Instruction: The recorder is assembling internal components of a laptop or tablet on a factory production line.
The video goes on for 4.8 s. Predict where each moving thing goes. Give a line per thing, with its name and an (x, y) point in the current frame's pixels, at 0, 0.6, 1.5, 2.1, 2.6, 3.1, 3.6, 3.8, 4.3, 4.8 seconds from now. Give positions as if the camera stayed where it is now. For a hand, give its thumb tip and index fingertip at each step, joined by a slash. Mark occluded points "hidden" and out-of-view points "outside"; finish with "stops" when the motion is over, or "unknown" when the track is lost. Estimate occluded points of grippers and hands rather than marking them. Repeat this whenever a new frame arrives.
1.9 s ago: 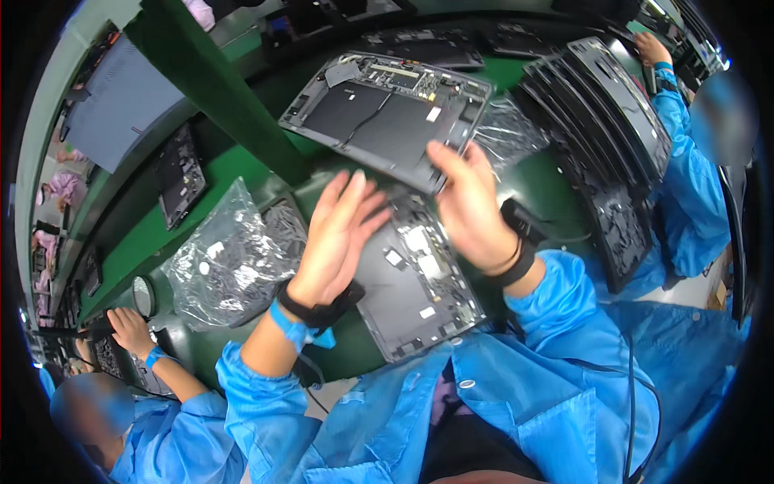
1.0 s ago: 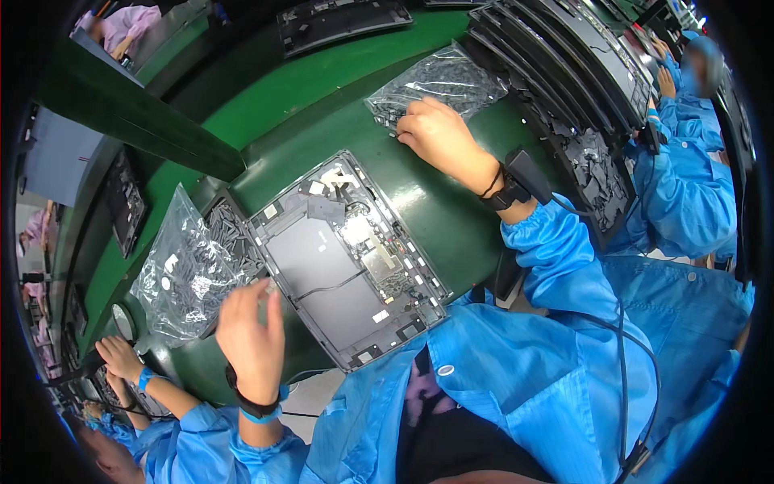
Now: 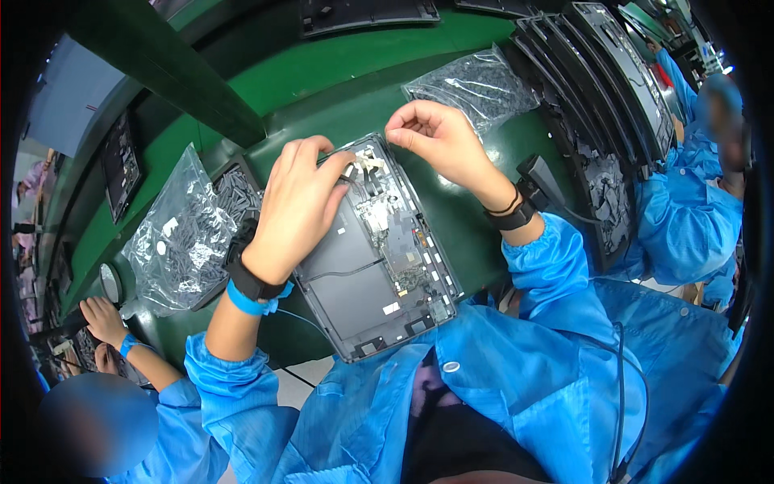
small gray button strip: hidden hidden hidden (280, 201) (335, 175) (347, 159) (356, 148) stops
left hand: (340, 187)/(342, 161) (258, 206)/(252, 195) (254, 219)/(249, 217) (266, 209)/(265, 199) (325, 188)/(314, 157) (330, 145)/(337, 122) (345, 156)/(344, 148) stops
right hand: (391, 135)/(387, 130) (377, 150)/(382, 146) (389, 147)/(385, 139) (382, 143)/(381, 130) (350, 173)/(345, 161) (379, 151)/(381, 147) (373, 155)/(371, 150) (374, 151)/(372, 146) (373, 145)/(377, 139) (374, 151)/(373, 144)

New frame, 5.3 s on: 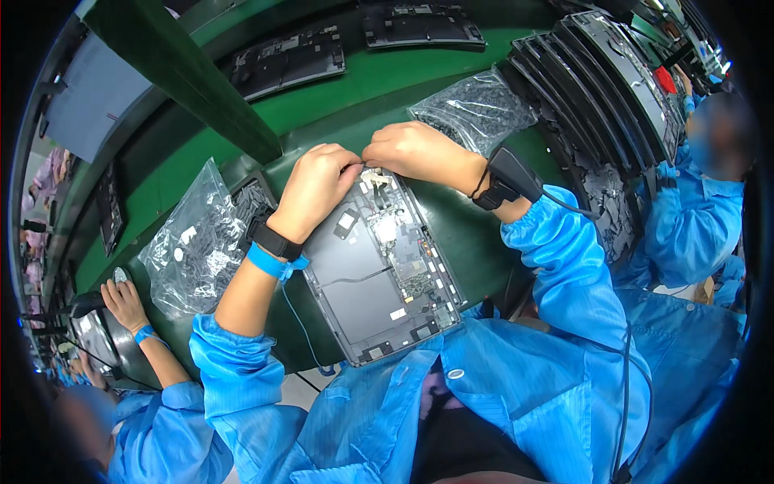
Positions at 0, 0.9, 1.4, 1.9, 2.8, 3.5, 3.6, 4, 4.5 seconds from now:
left hand: (356, 170)/(356, 163) (348, 172)/(348, 158) (373, 236)/(377, 219) (373, 205)/(378, 189) (345, 170)/(347, 160) (353, 173)/(348, 171) (352, 173)/(348, 171) (352, 175)/(358, 162) (350, 177)/(367, 160)
right hand: (379, 165)/(373, 157) (393, 186)/(394, 170) (414, 264)/(393, 221) (414, 174)/(400, 168) (394, 198)/(387, 189) (397, 200)/(384, 188) (397, 200)/(383, 188) (395, 200)/(380, 185) (401, 206)/(378, 188)

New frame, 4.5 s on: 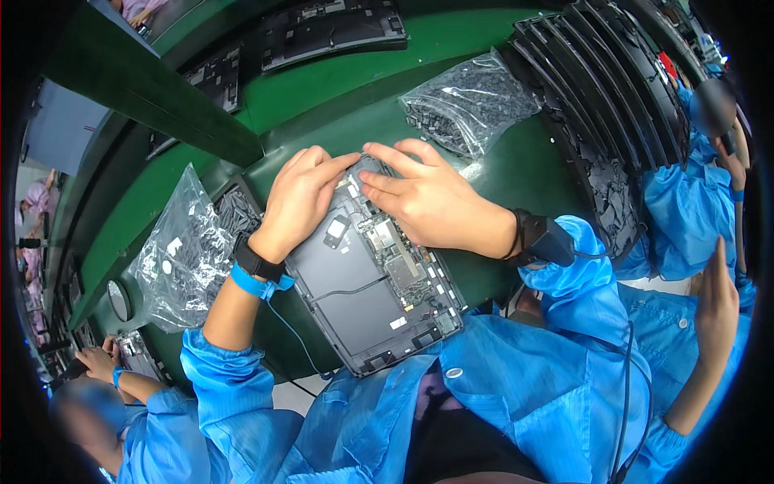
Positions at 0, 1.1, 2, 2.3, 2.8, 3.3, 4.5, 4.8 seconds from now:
open gray tablet chassis: (371, 266) (343, 262) (413, 16) (407, 11) (385, 17) (361, 25) (355, 12) (355, 12)
open gray tablet chassis: (210, 85) (210, 85) (166, 139) (178, 102) (173, 107) (109, 207) hidden hidden
open gray tablet chassis: hidden hidden hidden (577, 78) (577, 78) (577, 78) (587, 65) (559, 54)
left hand: (337, 176)/(353, 157) (320, 303)/(291, 254) (179, 131)/(184, 129) (191, 124)/(191, 116) (179, 127)/(169, 116) (103, 229)/(109, 217) (166, 179)/(179, 173) (197, 141)/(191, 129)
right hand: (393, 207)/(367, 188) (446, 264)/(429, 196) (458, 23)/(454, 9) (453, 23)/(443, 12) (433, 29)/(422, 17) (405, 33)/(407, 25) (642, 98)/(629, 75) (620, 84)/(609, 64)

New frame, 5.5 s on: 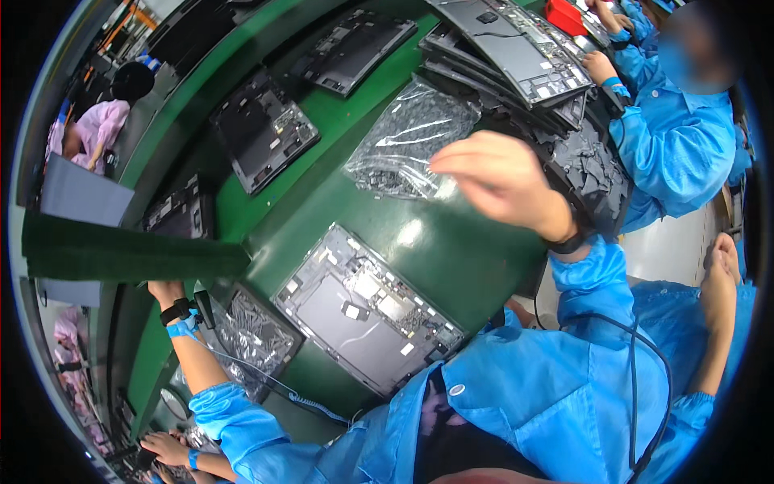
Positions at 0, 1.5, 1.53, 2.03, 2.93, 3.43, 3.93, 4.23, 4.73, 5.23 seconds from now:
open gray tablet chassis: (366, 310) (378, 326) (380, 324) (361, 328) (371, 329) stops
tiny dark plastic insert: hidden (348, 230) (347, 229) (333, 242) (333, 235) hidden hidden hidden hidden hidden
small gray button strip: hidden hidden hidden hidden hidden (270, 345) (298, 317) (304, 308) (273, 276) (315, 252)
left hand: (149, 266)/(154, 254) (342, 284)/(327, 256) (342, 283)/(328, 256) (387, 344)/(381, 317) (277, 343)/(272, 340) (269, 357)/(264, 348) (292, 323)/(301, 310) (290, 308)/(292, 293) (263, 290)/(259, 268) (303, 267)/(301, 257)
right hand: (460, 171)/(444, 167) (346, 221)/(344, 224) (347, 222)/(345, 224) (334, 238)/(334, 234) (341, 243)/(337, 230) (344, 236)/(341, 232) (333, 255)/(321, 251) (315, 312)/(311, 304) (283, 274)/(280, 263) (337, 246)/(334, 242)

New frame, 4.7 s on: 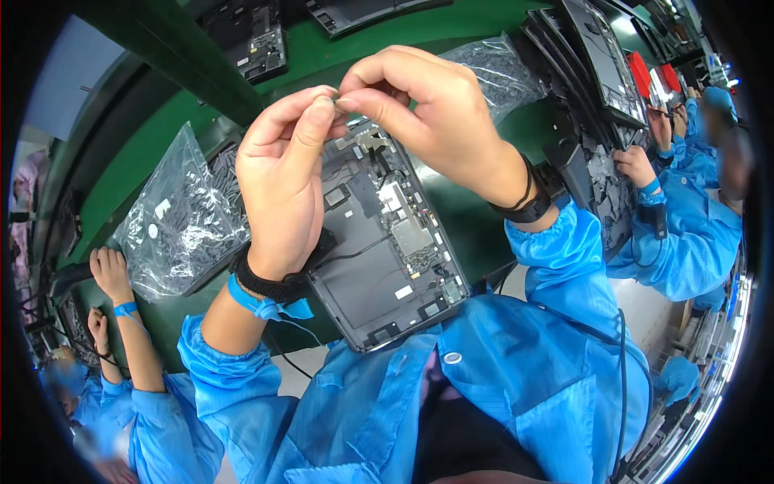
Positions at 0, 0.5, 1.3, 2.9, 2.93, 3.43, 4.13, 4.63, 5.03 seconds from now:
small gray button strip: (336, 103) (355, 127) (355, 128) (355, 126) (356, 124) hidden hidden hidden hidden
left hand: (315, 112)/(322, 87) (333, 136)/(335, 126) (344, 142)/(342, 135) (345, 143)/(341, 132) (346, 144)/(342, 130) (361, 174)/(349, 174) (343, 134)/(346, 123) (348, 135)/(351, 129) (346, 137)/(351, 130)
right hand: (349, 106)/(355, 91) (380, 131)/(381, 126) (379, 132)/(376, 124) (378, 131)/(376, 120) (379, 129)/(375, 118) (423, 159)/(413, 147) (390, 164)/(379, 150) (395, 165)/(381, 149) (393, 172)/(377, 153)

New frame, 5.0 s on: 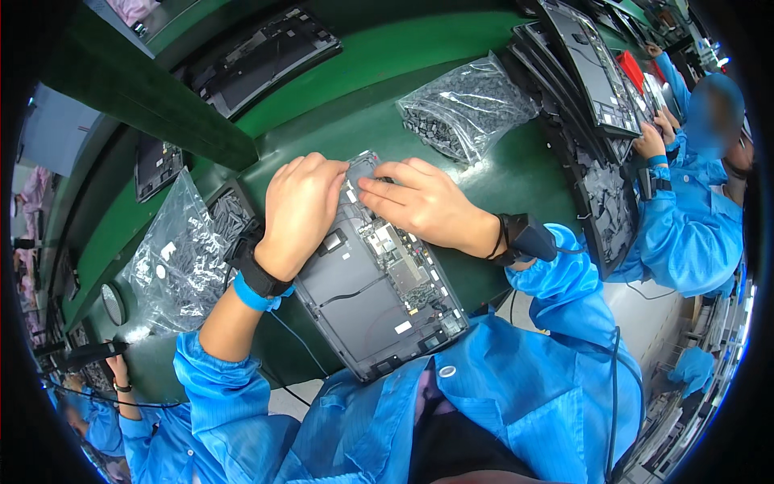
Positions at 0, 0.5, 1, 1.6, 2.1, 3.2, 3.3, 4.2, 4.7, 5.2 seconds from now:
left hand: (338, 178)/(342, 170) (341, 182)/(346, 169) (341, 180)/(344, 167) (342, 179)/(342, 158) (344, 200)/(344, 192) (329, 173)/(333, 161) (336, 174)/(339, 162) (340, 176)/(341, 167) (337, 179)/(339, 167) (333, 185)/(338, 175)
right hand: (385, 211)/(369, 194) (380, 214)/(369, 201) (377, 219)/(363, 204) (391, 219)/(382, 213) (374, 168)/(397, 169) (391, 208)/(375, 194) (388, 208)/(374, 193) (384, 213)/(379, 203) (378, 208)/(373, 198) (392, 222)/(367, 197)

